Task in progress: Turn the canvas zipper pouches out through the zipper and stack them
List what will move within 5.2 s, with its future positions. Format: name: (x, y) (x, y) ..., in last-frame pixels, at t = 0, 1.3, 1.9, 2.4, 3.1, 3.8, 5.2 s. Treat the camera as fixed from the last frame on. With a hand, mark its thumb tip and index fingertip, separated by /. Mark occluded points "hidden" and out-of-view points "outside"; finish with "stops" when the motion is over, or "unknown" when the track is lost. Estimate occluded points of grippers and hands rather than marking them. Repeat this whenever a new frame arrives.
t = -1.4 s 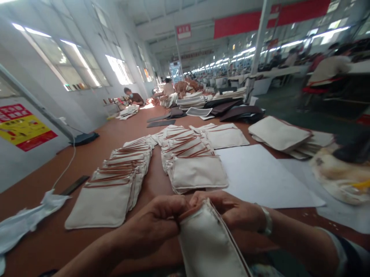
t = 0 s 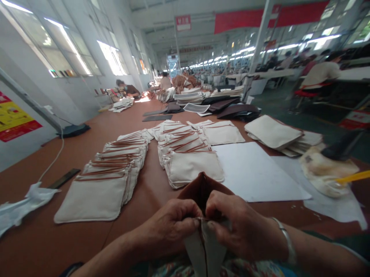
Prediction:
cream canvas pouch with brown trim: (204, 235) (207, 230) (213, 230) (213, 231) (215, 238) (218, 244) (191, 248)
left hand: (204, 224)/(200, 229) (203, 215)/(200, 222) (218, 220)/(208, 231) (203, 223)/(197, 233) (219, 232)/(218, 240) (221, 235)/(219, 240) (184, 209)/(177, 225)
right hand: (213, 221)/(211, 222) (215, 220)/(209, 224) (214, 212)/(222, 224) (219, 198)/(218, 225) (229, 228)/(220, 228) (235, 234)/(225, 236) (193, 237)/(196, 225)

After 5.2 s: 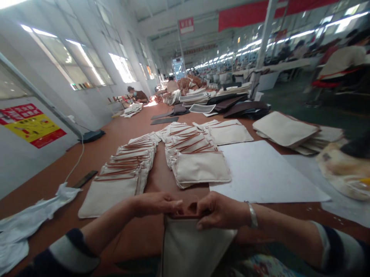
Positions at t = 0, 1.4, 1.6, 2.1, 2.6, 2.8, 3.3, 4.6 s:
cream canvas pouch with brown trim: (194, 245) (218, 236) (220, 238) (218, 237) (211, 236) (211, 240) (217, 241) (216, 242)
left hand: (187, 207)/(182, 223) (221, 211)/(220, 221) (221, 210)/(218, 223) (216, 211)/(210, 220) (219, 209)/(212, 220) (225, 216)/(216, 223) (215, 227)/(211, 233) (207, 215)/(212, 218)
right hand: (196, 234)/(200, 224) (223, 203)/(222, 211) (220, 212)/(222, 207) (223, 209)/(221, 210) (229, 221)/(224, 223) (234, 229)/(225, 227) (226, 219)/(236, 232) (218, 211)/(217, 226)

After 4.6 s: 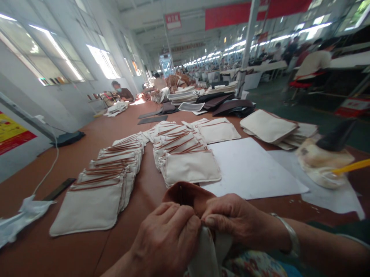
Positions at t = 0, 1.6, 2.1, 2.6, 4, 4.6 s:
cream canvas pouch with brown trim: (207, 246) (221, 202) (253, 127) stops
cream canvas pouch with brown trim: (88, 209) (88, 209) (88, 209) (77, 197) (195, 246) (197, 240)
right hand: (206, 221)/(206, 236) (207, 210)/(199, 200) unknown

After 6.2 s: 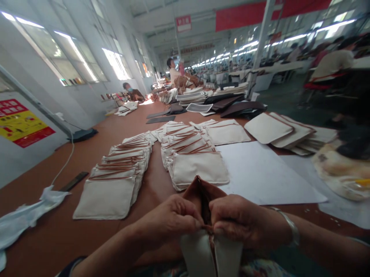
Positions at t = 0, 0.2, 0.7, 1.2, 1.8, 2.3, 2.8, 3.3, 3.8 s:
cream canvas pouch with brown trim: (209, 242) (212, 243) (188, 252) (198, 252) (202, 248) (204, 247) (205, 249) (208, 251) (208, 255)
left hand: (199, 230)/(202, 237) (199, 231)/(200, 236) (201, 237)/(184, 242) (167, 236)/(171, 230) (203, 249)/(198, 238) (203, 235)/(200, 239) (208, 240)/(204, 245) (198, 232)/(201, 241) (204, 244)/(205, 249)
right hand: (218, 229)/(225, 236) (216, 231)/(225, 237) (204, 204)/(190, 174) (206, 226)/(207, 217) (209, 237)/(205, 232) (214, 236)/(211, 230) (211, 225)/(214, 231) (207, 233)/(209, 229) (218, 236)/(214, 245)

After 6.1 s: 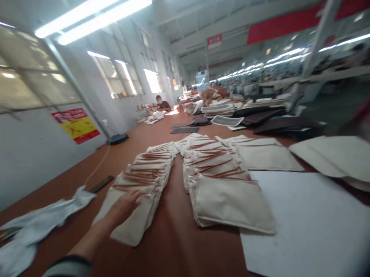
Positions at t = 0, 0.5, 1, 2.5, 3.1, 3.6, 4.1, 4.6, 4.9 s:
cream canvas pouch with brown trim: (126, 214) (157, 266) hidden outside outside outside outside outside outside
right hand: (187, 172)/(185, 173) (239, 243)/(242, 239) unknown

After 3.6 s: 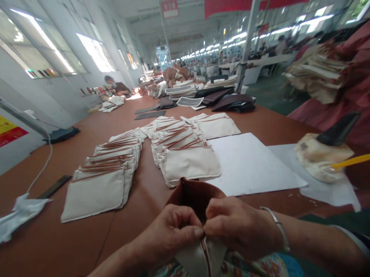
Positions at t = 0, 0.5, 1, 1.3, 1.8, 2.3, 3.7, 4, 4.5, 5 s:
cream canvas pouch with brown trim: (201, 242) (209, 238) (201, 242) (177, 248) (193, 247) (210, 242) (216, 243) (219, 245) (217, 246) (211, 244)
left hand: (210, 231)/(199, 238) (216, 229)/(201, 237) (189, 230)/(183, 242) (179, 227)/(168, 235) (204, 251)/(201, 226) (212, 234)/(199, 226) (212, 218)/(211, 225) (217, 217)/(213, 225) (212, 217)/(210, 223) (213, 223)/(211, 228)
right hand: (217, 233)/(214, 237) (211, 231)/(219, 232) (204, 205)/(199, 193) (186, 236)/(197, 225) (200, 225)/(179, 183) (213, 242)/(212, 217) (211, 214)/(215, 218) (214, 214)/(214, 218) (214, 212)/(212, 217) (219, 220)/(211, 227)

